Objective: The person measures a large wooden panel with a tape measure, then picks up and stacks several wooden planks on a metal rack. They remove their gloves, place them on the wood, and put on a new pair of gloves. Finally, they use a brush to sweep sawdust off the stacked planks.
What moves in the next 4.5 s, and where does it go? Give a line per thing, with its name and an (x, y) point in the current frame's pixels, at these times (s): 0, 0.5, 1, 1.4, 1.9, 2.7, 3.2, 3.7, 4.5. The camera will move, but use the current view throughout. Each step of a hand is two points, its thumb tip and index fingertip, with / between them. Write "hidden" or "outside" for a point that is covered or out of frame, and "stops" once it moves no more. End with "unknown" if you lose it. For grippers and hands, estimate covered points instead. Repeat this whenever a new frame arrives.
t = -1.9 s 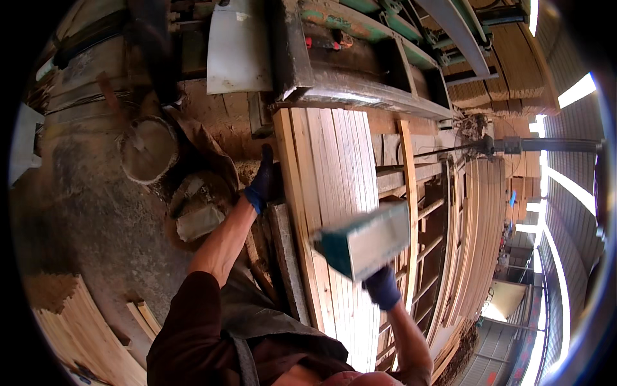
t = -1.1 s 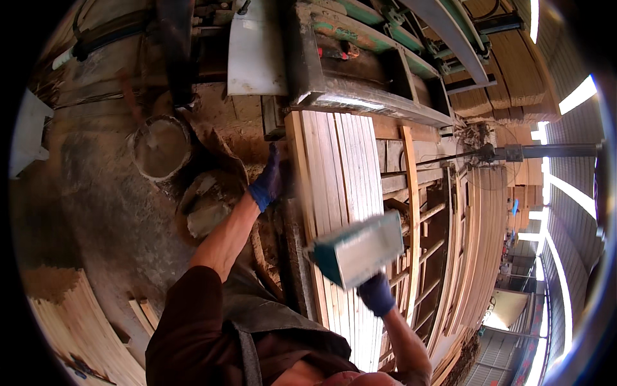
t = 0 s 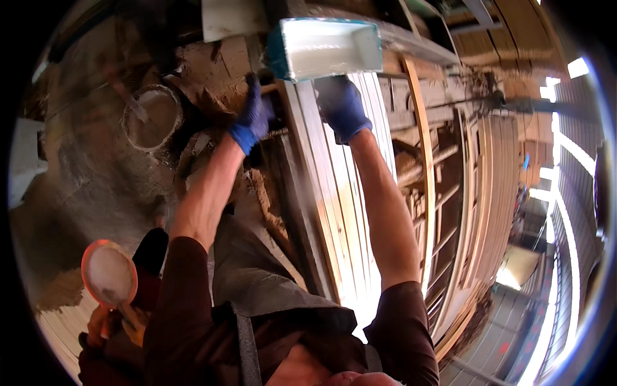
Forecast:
teal glue roller with hopper: (325, 49) (369, 312) (368, 182) (307, 38) (391, 253) (416, 209) (416, 260) (402, 344) (391, 375)
left hand: (249, 76)/(288, 82) (246, 64)/(264, 70) (249, 83)/(278, 89) (244, 87)/(269, 93) (262, 184)/(258, 167) (294, 249)/(290, 234) (270, 321)/(269, 316) (284, 349)/(282, 344) (306, 384)/(304, 381)
right hand: (318, 96)/(322, 89) (360, 329)/(359, 322) (366, 216)/(364, 212) (323, 54)/(322, 59) (388, 275)/(388, 270) (406, 232)/(404, 225) (404, 271)/(399, 267) (396, 351)/(396, 346) (387, 380)/(389, 375)

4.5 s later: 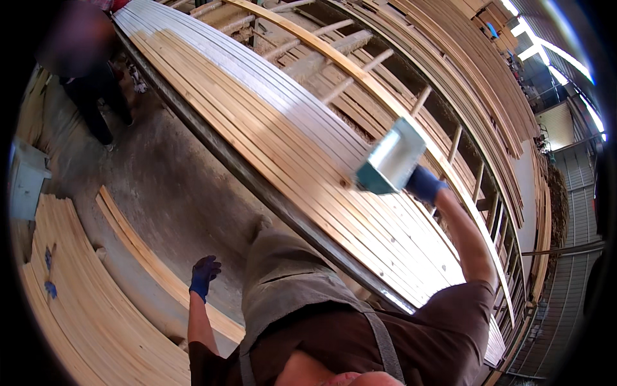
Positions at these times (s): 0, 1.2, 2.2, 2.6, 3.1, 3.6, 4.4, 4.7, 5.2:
teal glue roller with hopper: (391, 158) (483, 289) (500, 326) (501, 335) (503, 341) (503, 346) (504, 352) (505, 346) (502, 357)
left hand: (210, 259)/(214, 257) (361, 370)/(361, 367) outside/(410, 384) (426, 385)/(425, 383) (432, 385)/(431, 384) outside outside (453, 380)/(452, 379) outside
right hand: (394, 177)/(391, 166) (484, 297)/(482, 291) (498, 330)/(498, 326) (499, 340)/(499, 335) (501, 345)/(501, 342) (501, 350)/(501, 347) (502, 356)/(503, 354) (503, 350)/(503, 348) (501, 360)/(501, 359)

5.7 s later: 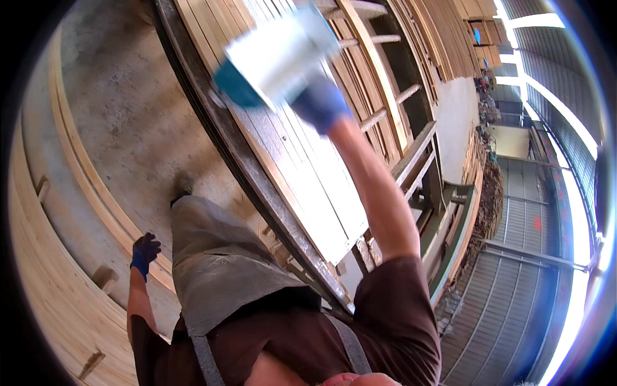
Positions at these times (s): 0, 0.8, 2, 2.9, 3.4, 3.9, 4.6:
teal glue roller with hopper: (276, 60) (364, 255) (333, 114) (375, 235) (350, 198) (361, 221) (342, 219)
left hand: (148, 233)/(153, 236) (166, 239)/(169, 243) (154, 225)/(158, 229) (158, 243)/(162, 246) (153, 224)/(157, 228) (154, 244)/(157, 248) (147, 243)/(151, 248)
right hand: (285, 93)/(287, 89) (366, 267)/(365, 259) (337, 146)/(342, 150) (373, 253)/(374, 249) (353, 227)/(354, 226) (357, 240)/(360, 232) (339, 235)/(342, 221)

